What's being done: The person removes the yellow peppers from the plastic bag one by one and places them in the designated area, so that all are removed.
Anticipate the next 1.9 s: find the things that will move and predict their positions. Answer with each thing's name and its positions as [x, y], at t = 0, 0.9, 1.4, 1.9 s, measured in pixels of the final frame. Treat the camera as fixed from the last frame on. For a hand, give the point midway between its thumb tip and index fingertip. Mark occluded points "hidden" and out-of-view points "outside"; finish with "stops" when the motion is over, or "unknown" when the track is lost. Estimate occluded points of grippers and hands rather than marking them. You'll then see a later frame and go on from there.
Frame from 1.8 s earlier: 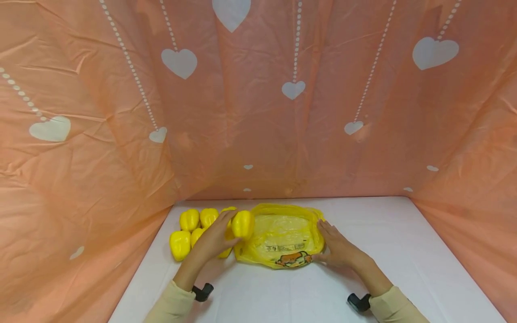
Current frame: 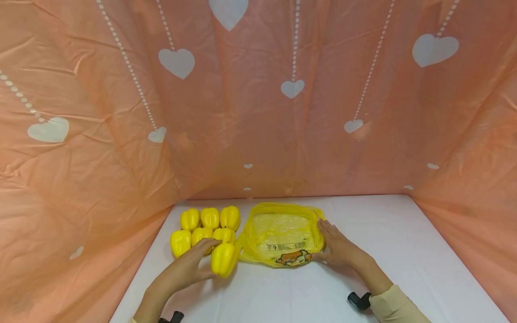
yellow bell pepper: [224, 259] [212, 271] stops
left hand: [217, 260] [207, 273] [205, 270] [203, 270]

